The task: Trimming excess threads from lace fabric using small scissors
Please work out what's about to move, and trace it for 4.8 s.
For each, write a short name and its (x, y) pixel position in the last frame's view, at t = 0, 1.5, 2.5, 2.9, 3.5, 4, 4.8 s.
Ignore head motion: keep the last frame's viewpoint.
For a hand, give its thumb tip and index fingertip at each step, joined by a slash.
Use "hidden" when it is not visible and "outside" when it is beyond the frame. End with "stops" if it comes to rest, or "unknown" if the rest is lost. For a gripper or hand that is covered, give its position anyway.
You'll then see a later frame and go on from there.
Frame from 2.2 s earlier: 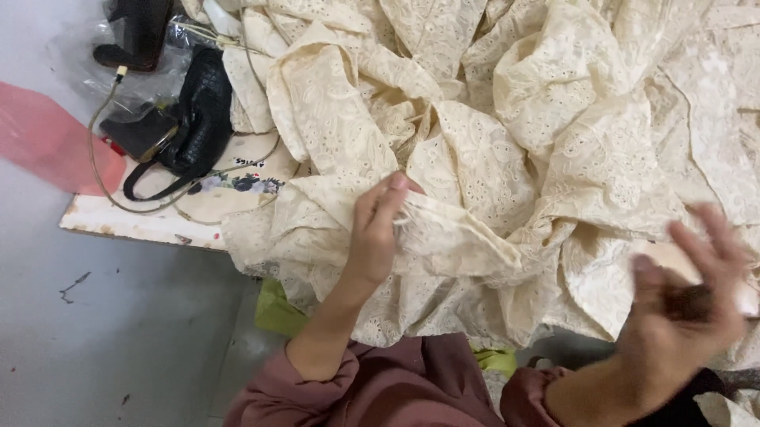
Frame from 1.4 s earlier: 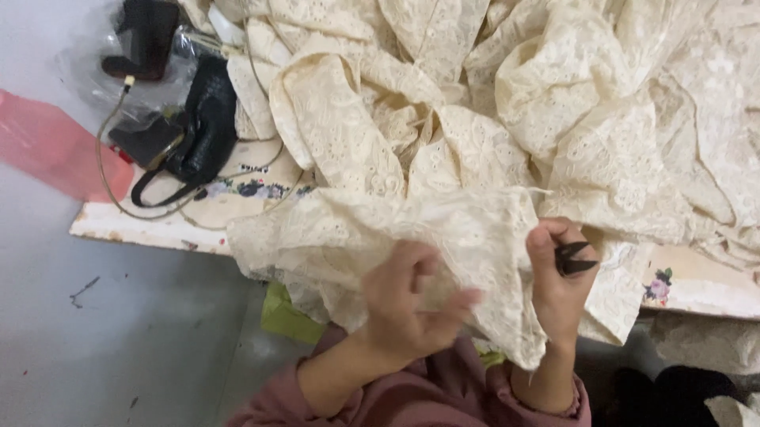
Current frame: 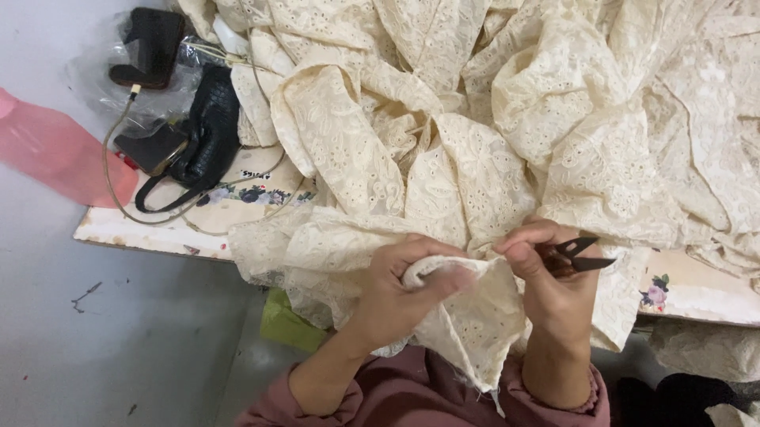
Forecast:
small black thread snips: (572, 255) (544, 269) (492, 267) (584, 248) (616, 237) (531, 283) (532, 302)
cream lace garment: (445, 243) (438, 240) (437, 244) (448, 248) (448, 236) (439, 231) (435, 223)
left hand: (468, 274)/(469, 264) (455, 249)/(454, 261) (461, 251)/(457, 261) (417, 228)/(426, 231) (418, 234)/(411, 259) (364, 194)/(381, 199) (435, 270)/(420, 197)
right hand: (505, 249)/(499, 250) (507, 246)/(505, 243) (489, 272)/(500, 263) (534, 231)/(548, 255) (583, 220)/(580, 225) (544, 246)/(571, 246) (499, 295)/(514, 261)

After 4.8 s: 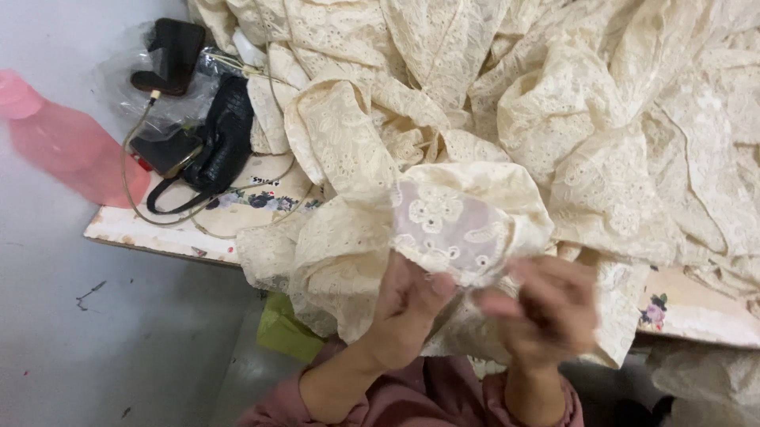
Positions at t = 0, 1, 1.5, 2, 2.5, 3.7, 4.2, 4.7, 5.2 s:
small black thread snips: (537, 311) (520, 312) (518, 285) (497, 285) (501, 316) (519, 326) (499, 273) (550, 314) (556, 272)
cream lace garment: (445, 231) (446, 226) (436, 228) (434, 228) (438, 230) (448, 227) (445, 230) (443, 227) (473, 235)
left hand: (444, 276)/(431, 206) (446, 263)/(426, 284) (439, 270)/(405, 208) (446, 274)/(415, 215) (441, 268)/(418, 201) (415, 254)/(461, 300) (428, 260)/(450, 299) (427, 266)/(445, 308) (498, 284)/(504, 242)
right hand: (505, 303)/(519, 271) (491, 268)/(489, 268) (503, 292)/(537, 279) (491, 287)/(508, 283) (480, 304)/(509, 288) (479, 318)/(474, 312) (493, 284)/(510, 266) (508, 303)/(537, 282) (515, 265)/(508, 265)

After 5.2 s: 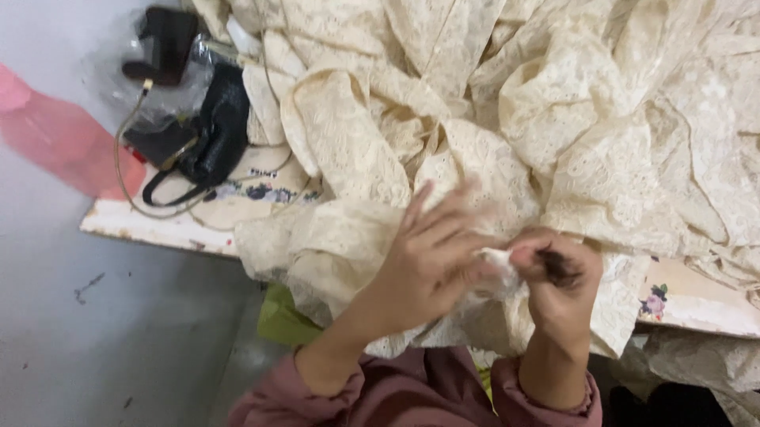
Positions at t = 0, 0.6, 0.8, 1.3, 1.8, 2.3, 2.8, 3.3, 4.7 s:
small black thread snips: (558, 268) (587, 339) (523, 280) (509, 276) (502, 274) (496, 270) (586, 347) (577, 332) (593, 278)
cream lace garment: (475, 231) (452, 245) (454, 257) (455, 264) (455, 270) (454, 270) (452, 255) (452, 262) (448, 265)
left hand: (500, 281)/(507, 238) (481, 264)/(473, 242) (484, 278)/(481, 258) (486, 280)/(485, 263) (489, 287)/(492, 267) (494, 291)/(492, 271) (483, 274)/(479, 257) (480, 279)/(482, 260) (413, 252)/(404, 271)
right hand: (517, 261)/(510, 262) (583, 345)/(557, 328) (530, 270)/(537, 267) (500, 286)/(524, 266) (492, 286)/(515, 261) (505, 279)/(519, 266) (518, 331)/(535, 337) (545, 333)/(557, 326) (545, 277)/(542, 278)

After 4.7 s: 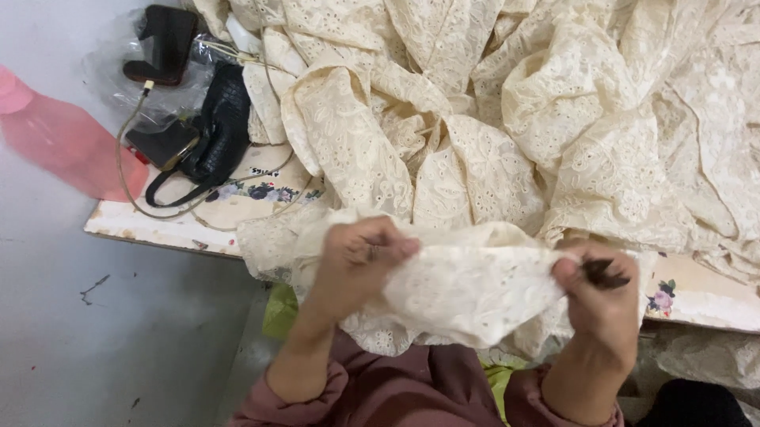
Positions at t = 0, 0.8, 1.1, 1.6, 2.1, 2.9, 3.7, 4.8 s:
small black thread snips: (601, 274) (580, 280) (592, 282) (604, 325) (586, 282) (582, 205) outside (518, 216)
cream lace garment: (451, 261) (440, 268) (447, 268) (447, 257) (427, 247) (473, 206) (484, 197) (408, 186)
left hand: (416, 248)/(407, 267) (392, 264)/(367, 271) (413, 297)/(411, 267) (409, 286)/(405, 302) (330, 231)/(235, 198) (459, 143)/(472, 137) (434, 101)/(438, 91) (387, 74)/(370, 65)
right hand: (551, 273)/(547, 274) (552, 274)/(540, 287) (551, 272)/(547, 269) (607, 273)/(587, 292) (530, 264)/(562, 240) (537, 198)/(549, 185) outside (498, 230)/(513, 188)

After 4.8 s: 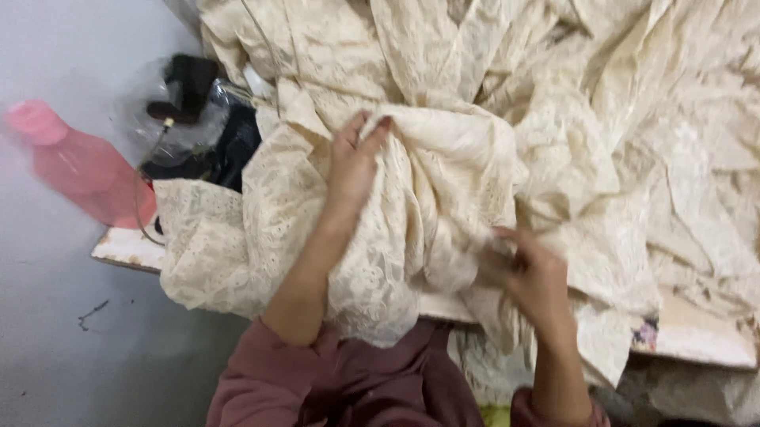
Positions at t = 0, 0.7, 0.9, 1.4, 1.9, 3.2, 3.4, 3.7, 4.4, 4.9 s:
small black thread snips: (503, 249) (736, 211) (666, 190) (599, 285) (659, 311) (558, 355) (552, 349) (546, 343) (613, 386) (592, 336)
cream lace garment: (404, 219) (439, 220) (424, 218) (401, 228) (433, 222) (439, 239) (440, 239) (440, 237) (407, 229) (403, 232)
left hand: (386, 123)/(372, 115) (433, 225)/(439, 188) (420, 175)/(415, 151) (489, 286)/(448, 171) (396, 207)/(396, 178) (517, 309)/(513, 316) (519, 310)/(517, 317) (520, 311)/(514, 314) (431, 238)/(427, 260) (392, 285)/(420, 277)
right hand: (485, 262)/(498, 223) (684, 160)/(700, 170) (635, 155)/(651, 149) (569, 240)/(577, 233) (632, 266)/(667, 275) (549, 354)/(570, 345) (538, 351)/(561, 345) (543, 347)/(559, 343) (615, 348)/(595, 342) (578, 305)/(581, 303)

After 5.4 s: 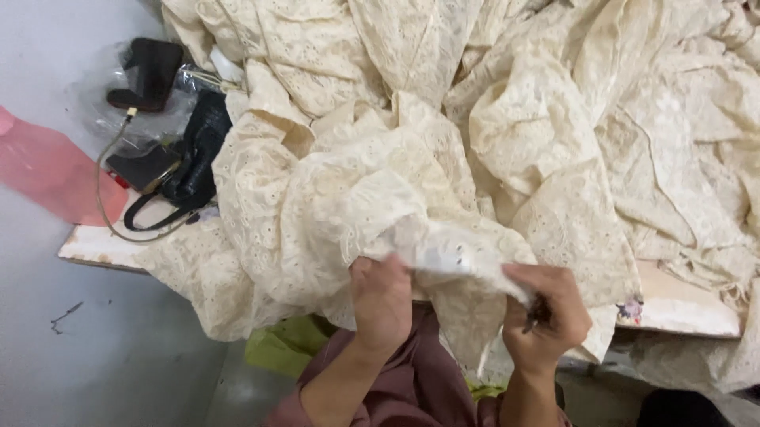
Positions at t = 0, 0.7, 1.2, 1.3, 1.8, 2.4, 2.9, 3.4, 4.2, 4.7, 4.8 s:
small black thread snips: (537, 313) (500, 338) (507, 329) (535, 313) (527, 299) (516, 295) (481, 293) (498, 332) (515, 333) (528, 315) (521, 308)
cream lace garment: (374, 219) (359, 229) (359, 228) (359, 226) (359, 229) (351, 235) (348, 236) (345, 237) (360, 231) stops
left hand: (402, 261)/(376, 284) (458, 278)/(462, 293) (448, 279)/(454, 320) (446, 276)/(442, 324) (452, 279)/(427, 331) (447, 279)/(433, 338) (446, 275)/(432, 329) (443, 276)/(442, 327) (457, 303)/(452, 295) (455, 293)/(441, 252) (459, 294)/(455, 275)
right hand: (515, 278)/(516, 273) (467, 295)/(485, 285) (471, 295)/(482, 284) (488, 287)/(489, 287) (508, 317)/(530, 285) (491, 295)/(509, 278) (466, 298)/(473, 282) (461, 334)/(492, 290) (477, 295)/(490, 286) (509, 320)/(540, 311) (503, 310)/(533, 305)

